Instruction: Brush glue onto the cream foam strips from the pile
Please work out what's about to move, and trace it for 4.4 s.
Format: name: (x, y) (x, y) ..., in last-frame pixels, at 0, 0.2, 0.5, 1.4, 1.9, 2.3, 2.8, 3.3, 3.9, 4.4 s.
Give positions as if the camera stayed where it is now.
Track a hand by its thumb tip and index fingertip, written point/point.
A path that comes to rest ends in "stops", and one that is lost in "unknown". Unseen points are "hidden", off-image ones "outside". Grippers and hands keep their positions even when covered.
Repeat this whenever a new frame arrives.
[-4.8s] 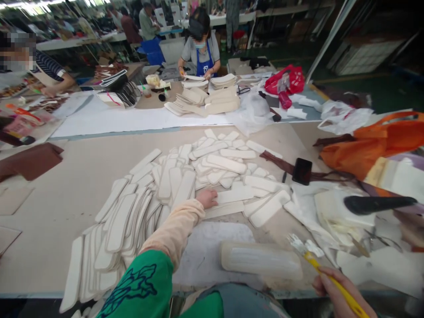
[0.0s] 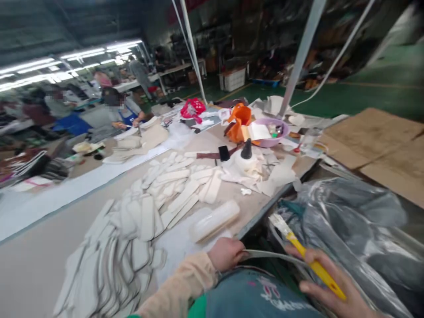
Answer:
yellow-handled glue brush: (308, 257) (282, 240) (258, 219) (235, 201) (236, 201) (236, 201) (236, 199) (236, 198) (225, 203) (235, 203)
cream foam strip: (273, 255) (250, 249) (228, 237) (212, 218) (212, 219) (213, 218) (212, 219) (212, 219) (208, 219) (212, 219)
left hand: (248, 253)/(243, 256) (235, 256)/(227, 259) (208, 249)/(208, 254) (195, 229)/(192, 225) (187, 227)/(187, 225) (194, 234)/(192, 224) stops
right hand: (303, 281)/(303, 264) (275, 252)/(281, 249) (251, 227)/(256, 223) (230, 204)/(233, 203) (231, 205)/(234, 204) (231, 204)/(234, 203) (231, 204)/(233, 203) (232, 203)/(233, 201) (222, 212)/(220, 209) (230, 212)/(231, 207)

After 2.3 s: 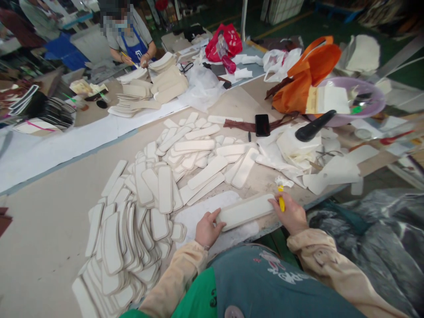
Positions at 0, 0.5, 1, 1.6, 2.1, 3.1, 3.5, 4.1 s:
yellow-handled glue brush: (281, 197) (282, 196) (282, 195) (269, 199) (279, 200) (298, 185) (295, 179) (320, 172)
cream foam strip: (246, 211) (246, 212) (245, 212) (242, 212) (245, 212) (248, 204) (248, 201) (267, 204)
beige rounded backing panel: (247, 216) (247, 216) (247, 216) (247, 216) (246, 215) (247, 206) (249, 204) (272, 209)
left hand: (222, 223)/(219, 210) (223, 222)/(218, 211) (223, 222)/(219, 211) (223, 222)/(218, 210) (222, 222)/(218, 210) (216, 211)/(220, 209) (220, 211)/(224, 205) (245, 231)/(237, 210)
right hand: (273, 200)/(276, 198) (274, 200)/(276, 199) (275, 200)/(276, 197) (263, 209)/(261, 206) (270, 208)/(272, 203) (282, 190)/(296, 185) (281, 182)/(290, 178) (304, 179)/(311, 172)

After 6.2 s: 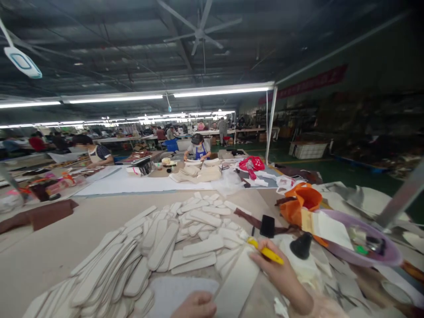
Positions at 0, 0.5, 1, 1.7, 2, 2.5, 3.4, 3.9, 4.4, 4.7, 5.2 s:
yellow-handled glue brush: (264, 250) (233, 227) (213, 224) (234, 232) (250, 270) (256, 310) (223, 304) (231, 310) (231, 313) outside (207, 316)
cream foam strip: (237, 287) (220, 288) (200, 274) (167, 230) (165, 223) stops
beige rounded backing panel: (238, 288) (221, 289) (201, 274) (167, 231) (165, 224) stops
left hand: (219, 299)/(221, 309) (214, 292)/(220, 298) (186, 274)/(196, 278) (166, 225)/(166, 228) (167, 227)/(163, 221) outside/(198, 285) stops
right hand: (254, 250)/(261, 249) (224, 234)/(231, 230) (206, 228)/(213, 225) (228, 233)/(234, 235) (245, 269)/(248, 269) (250, 309)/(253, 307) (219, 303)/(218, 308) (228, 310)/(227, 315) (227, 309)/(227, 317) outside outside

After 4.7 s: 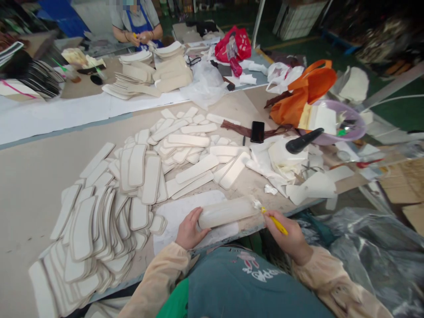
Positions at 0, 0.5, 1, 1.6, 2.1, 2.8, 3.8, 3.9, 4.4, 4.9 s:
yellow-handled glue brush: (270, 217) (225, 230) (249, 217) (246, 217) (272, 208) (249, 227) (267, 213) (269, 211) (266, 208) (269, 208)
right hand: (267, 220)/(265, 216) (224, 235)/(221, 234) (244, 217)/(243, 219) (242, 218)/(239, 221) (268, 209)/(264, 208) (249, 227)/(245, 227) unknown

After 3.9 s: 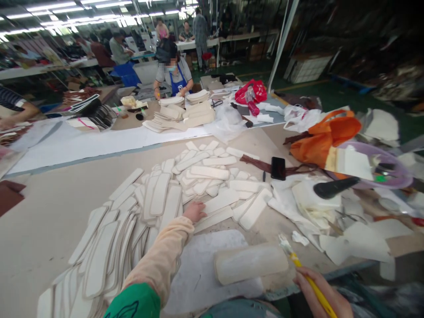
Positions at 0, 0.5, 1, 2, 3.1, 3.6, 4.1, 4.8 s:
yellow-handled glue brush: (307, 276) (304, 273) (307, 272) (329, 293) (290, 251) (289, 248) (245, 264) (290, 248)
cream foam strip: (219, 201) (218, 200) (217, 202) (277, 313) (252, 263) (251, 262) (257, 262) (253, 263)
left hand: (206, 215)/(206, 208) (206, 213)/(205, 212) (202, 207)/(204, 207) outside/(234, 303) (220, 264)/(218, 258) stops
right hand: (302, 286)/(299, 272) (298, 278)/(295, 267) (303, 281)/(300, 268) (316, 297)/(325, 292) (281, 254)/(285, 255) (283, 251)/(285, 251) (247, 287)/(244, 272) (285, 256)/(286, 248)

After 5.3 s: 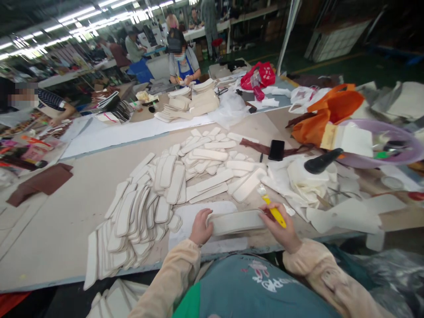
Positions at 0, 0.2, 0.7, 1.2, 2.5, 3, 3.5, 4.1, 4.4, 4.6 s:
yellow-handled glue brush: (273, 208) (267, 199) (251, 167) (251, 167) hidden hidden (250, 187) (269, 222) (258, 229) (235, 225)
cream foam strip: (237, 222) (238, 221) (230, 217) (232, 216) (181, 179) (164, 167) (157, 161) (161, 166) stops
beige rounded backing panel: (238, 224) (239, 223) (232, 217) (234, 216) (185, 179) (166, 167) (158, 162) (161, 167) stops
left hand: (210, 223)/(213, 212) (224, 226)/(225, 208) (222, 214)/(235, 215) (233, 239)/(240, 229) (140, 227)/(161, 211) (93, 207)/(125, 192) (159, 168)/(156, 167) (216, 239)/(215, 213) stops
right hand: (261, 215)/(267, 210) (254, 210)/(261, 200) (239, 175)/(248, 169) (238, 173)/(247, 168) unknown

